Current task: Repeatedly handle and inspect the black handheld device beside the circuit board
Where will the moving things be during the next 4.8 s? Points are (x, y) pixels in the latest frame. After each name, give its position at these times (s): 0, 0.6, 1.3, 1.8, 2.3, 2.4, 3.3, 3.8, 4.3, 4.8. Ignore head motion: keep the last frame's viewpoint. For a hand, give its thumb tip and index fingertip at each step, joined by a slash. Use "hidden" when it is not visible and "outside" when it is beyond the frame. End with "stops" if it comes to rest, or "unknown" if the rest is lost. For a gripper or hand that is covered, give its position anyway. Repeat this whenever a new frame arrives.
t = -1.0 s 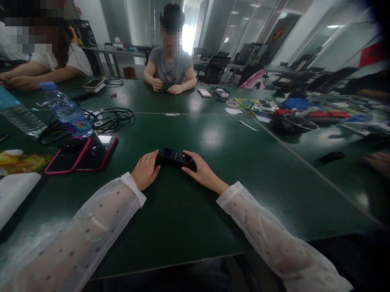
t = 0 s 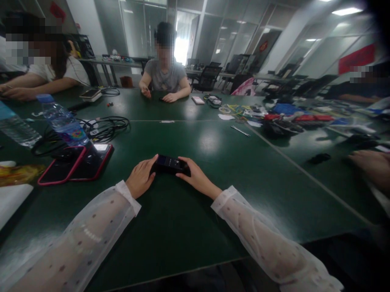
black handheld device casing: (171, 165) (171, 166) (171, 166) (172, 165) (204, 144) (208, 146) (208, 149) (206, 147) (174, 158) (172, 166)
left hand: (153, 173)/(157, 155) (153, 173)/(156, 156) (154, 173)/(157, 155) (154, 173)/(155, 155) (154, 173)/(157, 158) (154, 173)/(157, 159) (154, 173)/(158, 164) (154, 173)/(158, 164) (154, 173)/(158, 163) (154, 172)/(155, 154)
right hand: (178, 176)/(178, 158) (178, 176)/(178, 158) (178, 176)/(178, 157) (179, 174)/(179, 159) (205, 153)/(212, 142) (208, 153)/(216, 144) (209, 155)/(217, 147) (207, 154)/(214, 146) (182, 168)/(184, 152) (178, 176)/(178, 159)

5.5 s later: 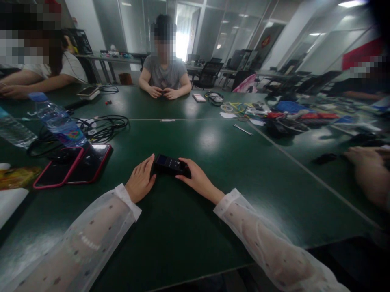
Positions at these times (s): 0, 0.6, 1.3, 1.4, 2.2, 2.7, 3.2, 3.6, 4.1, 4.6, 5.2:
black handheld device casing: (171, 166) (202, 143) (209, 147) (209, 147) (208, 148) (192, 146) (173, 159) (171, 165) stops
left hand: (155, 173)/(154, 155) (154, 173)/(155, 155) (154, 173)/(157, 155) (154, 173)/(155, 155) (155, 174)/(158, 162) (154, 174)/(158, 163) (154, 174)/(159, 163) (155, 173)/(155, 155) stops
right hand: (179, 177)/(179, 159) (203, 153)/(211, 141) (210, 153)/(217, 146) (210, 154)/(217, 146) (209, 155)/(216, 147) (196, 158)/(203, 144) (180, 171)/(182, 154) (177, 176)/(178, 159) stops

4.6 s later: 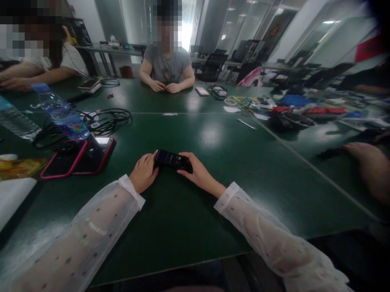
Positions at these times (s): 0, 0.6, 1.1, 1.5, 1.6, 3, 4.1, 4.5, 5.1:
black handheld device casing: (174, 160) (173, 159) (174, 159) (174, 159) (174, 159) (214, 142) stops
right hand: (180, 172)/(180, 155) (180, 170)/(181, 153) (180, 170)/(180, 153) (180, 170)/(181, 153) (180, 170)/(181, 153) (213, 148)/(223, 142) stops

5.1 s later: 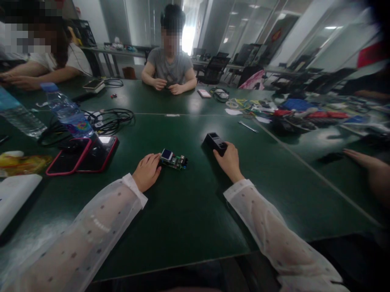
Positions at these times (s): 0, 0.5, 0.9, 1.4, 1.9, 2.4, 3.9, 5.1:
black handheld device casing: (215, 144) (214, 143) (195, 143) (176, 158) (175, 160) (175, 160) (172, 165) (174, 162)
left hand: (160, 166)/(162, 156) (160, 166)/(162, 156) (160, 167)/(162, 156) (160, 166)/(160, 152) (159, 166)/(161, 148) (160, 166)/(160, 150) (165, 171)/(160, 163) (159, 158)/(159, 151)
right hand: (216, 150)/(224, 142) (216, 150)/(222, 141) (200, 154)/(204, 140) (182, 167)/(181, 152) (180, 171)/(180, 153) (181, 170)/(182, 152) (182, 173)/(179, 158) (188, 161)/(185, 156)

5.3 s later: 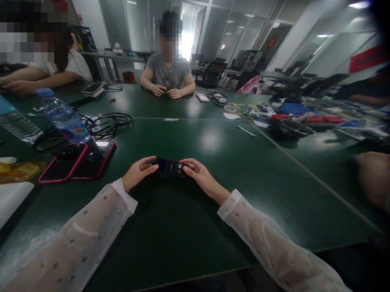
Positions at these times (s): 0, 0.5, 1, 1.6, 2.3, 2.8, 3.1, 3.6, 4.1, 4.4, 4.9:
black handheld device casing: (171, 168) (172, 166) (168, 169) (168, 168) (209, 143) (208, 148) (208, 148) (202, 147) (171, 161) (170, 166) (169, 172)
left hand: (157, 165)/(156, 157) (159, 162)/(160, 159) (155, 158)/(160, 161) (153, 159)/(160, 161) (154, 163)/(159, 160) (157, 175)/(157, 155) (158, 174)/(157, 159) (161, 173)/(159, 159) (164, 173)/(160, 157) (164, 175)/(156, 153) (162, 170)/(163, 162)
right hand: (185, 168)/(181, 163) (185, 167)/(181, 163) (179, 170)/(176, 167) (175, 179)/(176, 163) (209, 152)/(217, 143) (209, 154)/(215, 147) (209, 155)/(215, 148) (204, 154)/(210, 145) (180, 173)/(180, 155) (178, 177)/(177, 160) (179, 180)/(176, 166)

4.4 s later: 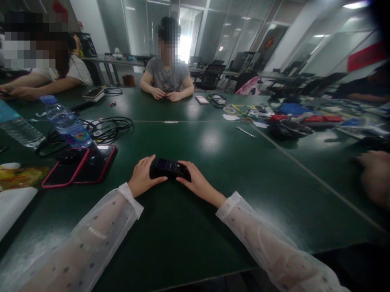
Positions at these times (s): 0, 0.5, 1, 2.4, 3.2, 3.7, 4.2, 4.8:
left hand: (166, 178)/(157, 156) (163, 173)/(164, 166) (164, 174)/(164, 165) (159, 161)/(166, 164) (162, 167)/(158, 157) (165, 175)/(165, 161) (162, 174)/(166, 156) (166, 180)/(159, 154)
right hand: (179, 180)/(178, 163) (180, 183)/(176, 169) (182, 178)/(180, 167) (183, 171)/(181, 166) stops

